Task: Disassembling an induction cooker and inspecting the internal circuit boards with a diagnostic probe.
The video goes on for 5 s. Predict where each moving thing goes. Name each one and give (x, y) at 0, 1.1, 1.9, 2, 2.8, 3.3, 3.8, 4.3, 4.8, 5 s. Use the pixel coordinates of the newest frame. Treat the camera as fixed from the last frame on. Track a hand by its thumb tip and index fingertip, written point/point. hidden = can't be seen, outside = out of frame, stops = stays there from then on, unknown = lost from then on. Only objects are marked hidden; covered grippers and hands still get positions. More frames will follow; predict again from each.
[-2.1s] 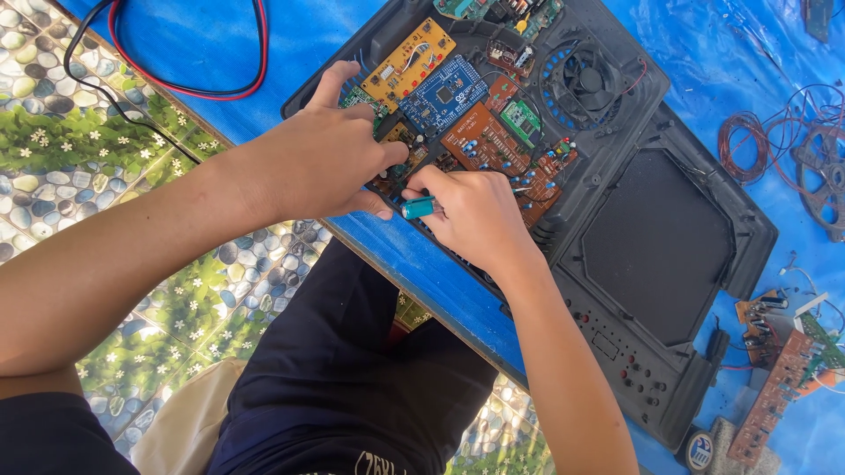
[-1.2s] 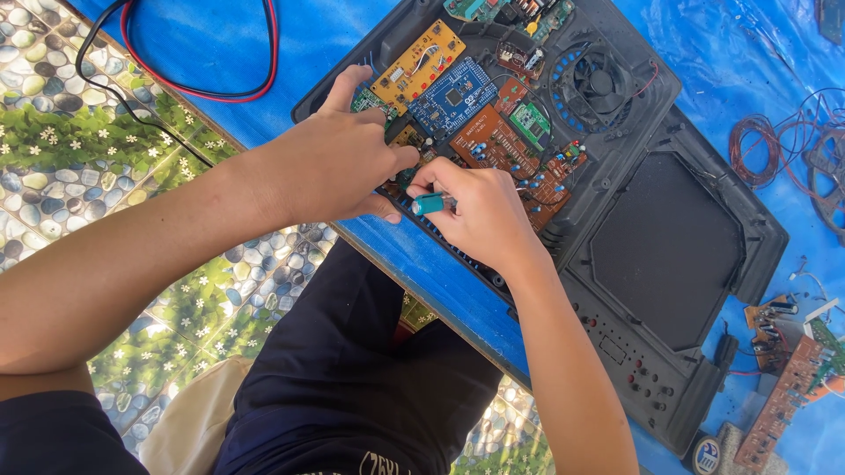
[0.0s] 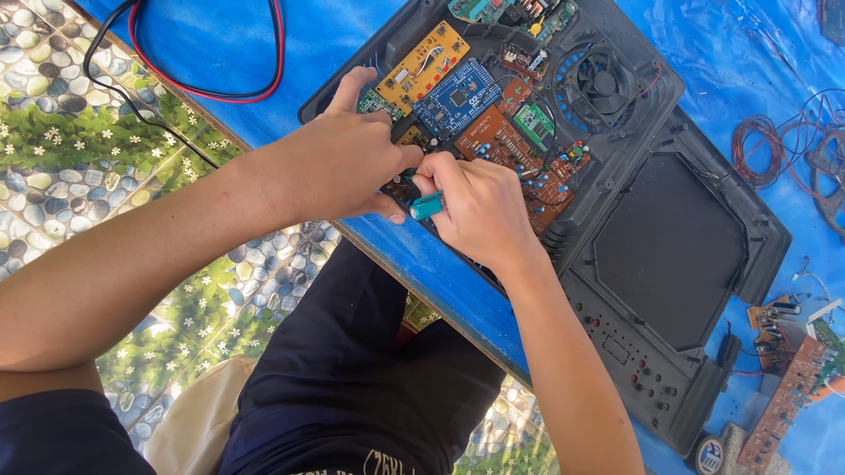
teal test-pen screwdriver: (437, 203) (435, 196) (433, 188) (434, 188) (444, 185) (440, 179) (432, 161) (426, 150) (422, 135) (429, 134)
left hand: (402, 217)/(414, 164) (403, 214)/(416, 166) (402, 211)/(415, 159) (401, 211)/(414, 161) (402, 220)/(401, 155) (405, 216)/(390, 159) (415, 234)/(391, 185) (410, 209)/(390, 186) stops
right hand: (434, 181)/(432, 187) (435, 169)/(429, 179) (431, 162)/(430, 169) (430, 162)/(428, 168) (435, 182)/(420, 162) (427, 183)/(402, 157) (415, 167)/(402, 154) (401, 155)/(401, 144) (407, 139)/(405, 124) (416, 138)/(412, 125)

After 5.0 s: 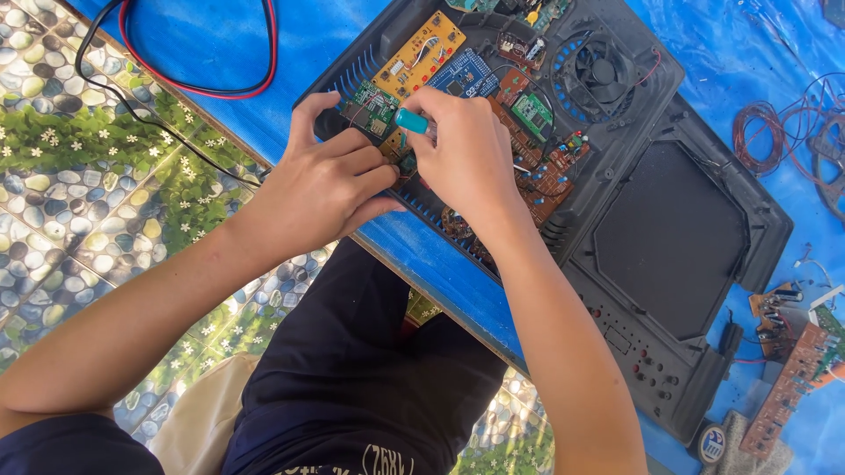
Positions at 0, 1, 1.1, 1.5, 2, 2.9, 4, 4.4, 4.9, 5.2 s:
teal test-pen screwdriver: (424, 127) (434, 117) (436, 120) (482, 159) (595, 253) (596, 391) (575, 409) (546, 393) (713, 190) (711, 199)
left hand: (405, 202)/(382, 181) (404, 206)/(388, 176) (402, 206)/(385, 175) (400, 205)/(390, 176) (417, 232)/(395, 172) (513, 324)/(522, 323) (516, 371)/(531, 370) (428, 291)/(435, 284) (348, 252)/(353, 251) (363, 245)/(374, 243)
right hand: (410, 131)/(406, 118) (440, 122)/(417, 99) (438, 123)/(417, 101) (478, 146)/(478, 139) (539, 219)/(533, 214) (554, 341)/(562, 346) (531, 373)/(523, 365) (503, 374)/(505, 373) (681, 154)/(691, 148) (676, 169)/(684, 175)

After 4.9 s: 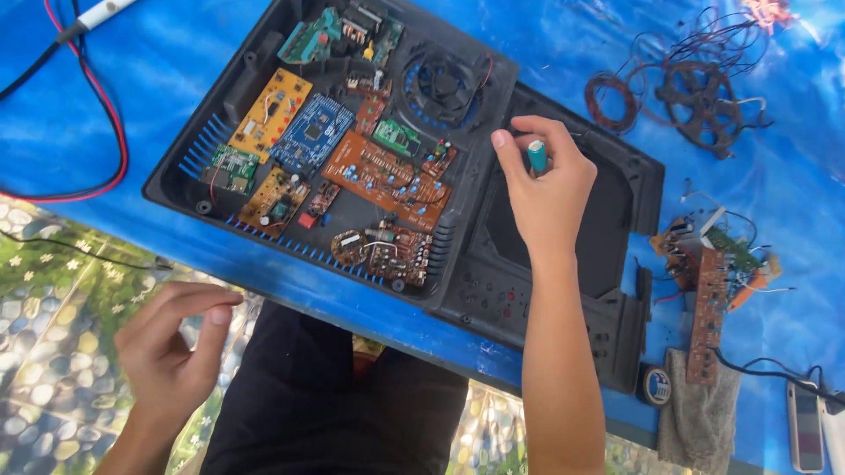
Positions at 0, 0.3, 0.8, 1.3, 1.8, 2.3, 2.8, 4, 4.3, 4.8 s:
teal test-pen screwdriver: (537, 157) (539, 164) (521, 212) (405, 206) (310, 183) (295, 198) (295, 183) (382, 181) (411, 238) (416, 270)
left hand: (224, 304)/(233, 302) (232, 293)/(246, 289) (249, 204)/(256, 193) (299, 249)/(271, 201) (299, 257)/(271, 201) (303, 259)/(272, 207) (301, 261)/(268, 214) (298, 262)/(272, 209) (295, 222)/(279, 207) (359, 233)/(348, 253)
right hand: (500, 134)/(509, 127) (503, 148)/(513, 150) (517, 222)/(529, 186) (405, 211)/(410, 191) (305, 186)/(297, 178) (290, 213)/(273, 201) (281, 196)/(263, 195) (384, 165)/(378, 154) (401, 244)/(382, 237) (425, 266)/(392, 256)

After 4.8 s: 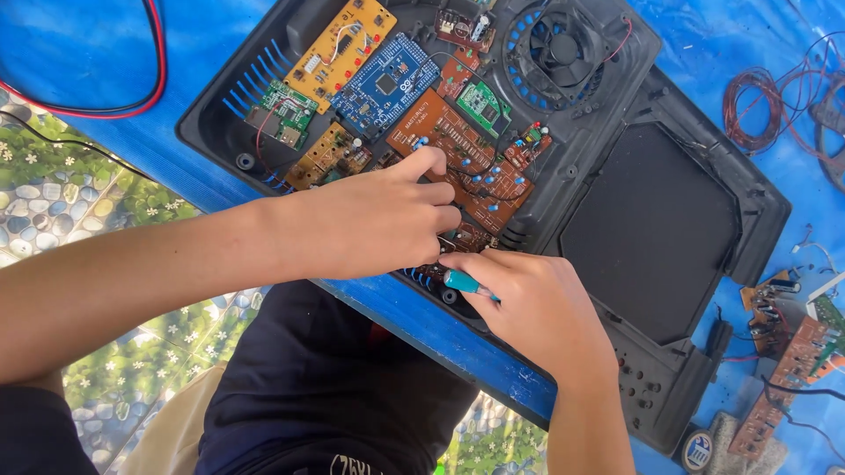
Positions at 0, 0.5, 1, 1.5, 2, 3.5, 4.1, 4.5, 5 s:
teal test-pen screwdriver: (470, 285) (534, 279) (506, 269) (538, 267) (544, 270) (490, 276) (650, 331) (579, 234) (367, 132)
left hand: (414, 229)/(396, 250) (422, 238)/(398, 254) (421, 214)/(400, 227) (332, 324)/(329, 330) (513, 230)/(540, 230) (321, 158)/(342, 153) (322, 173)/(325, 192) (343, 209)/(323, 180) (367, 255)/(332, 192)
right hand: (481, 283)/(445, 262) (501, 277)/(499, 260) (477, 274)/(490, 252) (492, 258)/(503, 231) (506, 250)/(514, 235) (480, 269)/(473, 260) (617, 318)/(594, 277) (574, 227)/(510, 253) (390, 59)/(365, 132)

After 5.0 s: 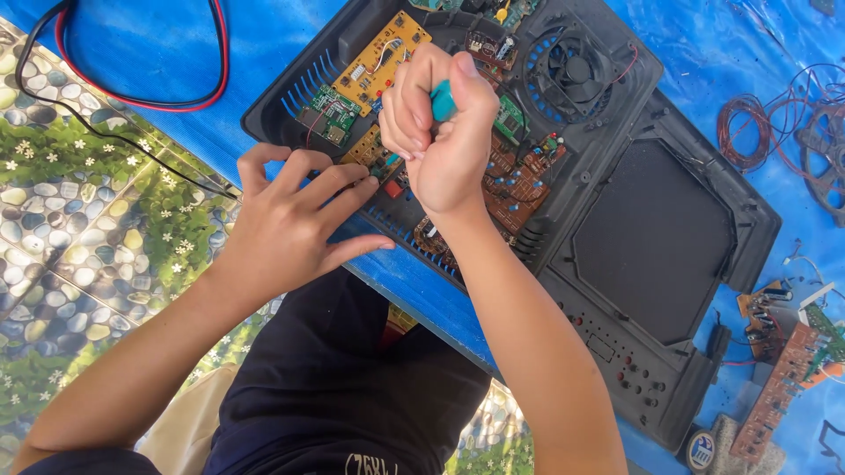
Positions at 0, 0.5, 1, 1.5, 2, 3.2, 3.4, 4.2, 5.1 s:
teal test-pen screwdriver: (425, 121) (416, 122) (390, 132) (392, 138) (398, 149) (368, 150) (379, 142) (407, 166) (408, 147)
left hand: (400, 243)/(371, 184) (400, 241)/(370, 187) (400, 242)/(369, 189) (398, 241)/(370, 188) (400, 242)/(375, 180) (383, 239)/(349, 174) (382, 239)/(341, 177) (385, 240)/(343, 180) (384, 239)/(353, 171)
right hand: (455, 59)/(419, 123) (441, 64)/(410, 134) (380, 82)/(378, 149) (424, 80)/(401, 140) (404, 108)/(391, 143) (355, 102)/(355, 164) (378, 87)/(369, 147) (435, 123)/(414, 173) (375, 157)/(398, 175)

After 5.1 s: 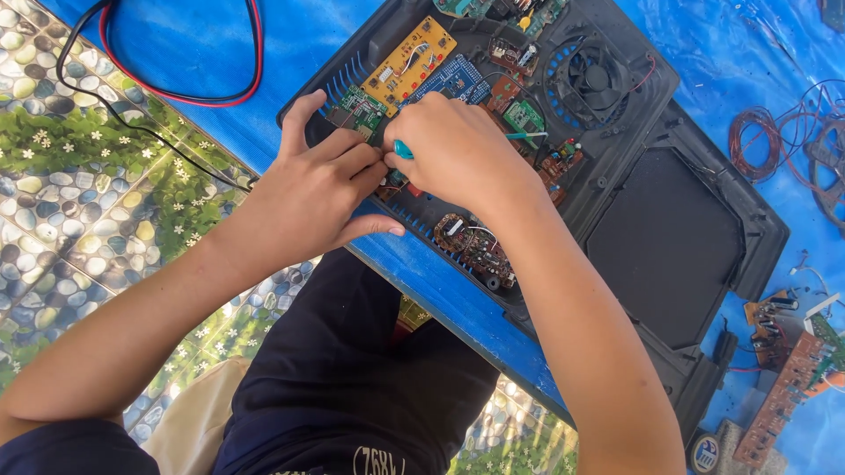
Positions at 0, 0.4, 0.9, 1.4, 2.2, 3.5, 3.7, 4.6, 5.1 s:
teal test-pen screwdriver: (429, 145) (426, 144) (440, 154) (487, 154) (704, 113) (439, 162) (438, 164) (467, 120) (457, 106)
right hand: (397, 154)/(418, 172) (403, 150)/(421, 159) (417, 158)/(414, 161) (448, 141)/(447, 146) (659, 60)/(669, 51) (416, 179)/(415, 166) (420, 180)/(419, 169) (462, 61)/(456, 101) (503, 40)/(469, 90)

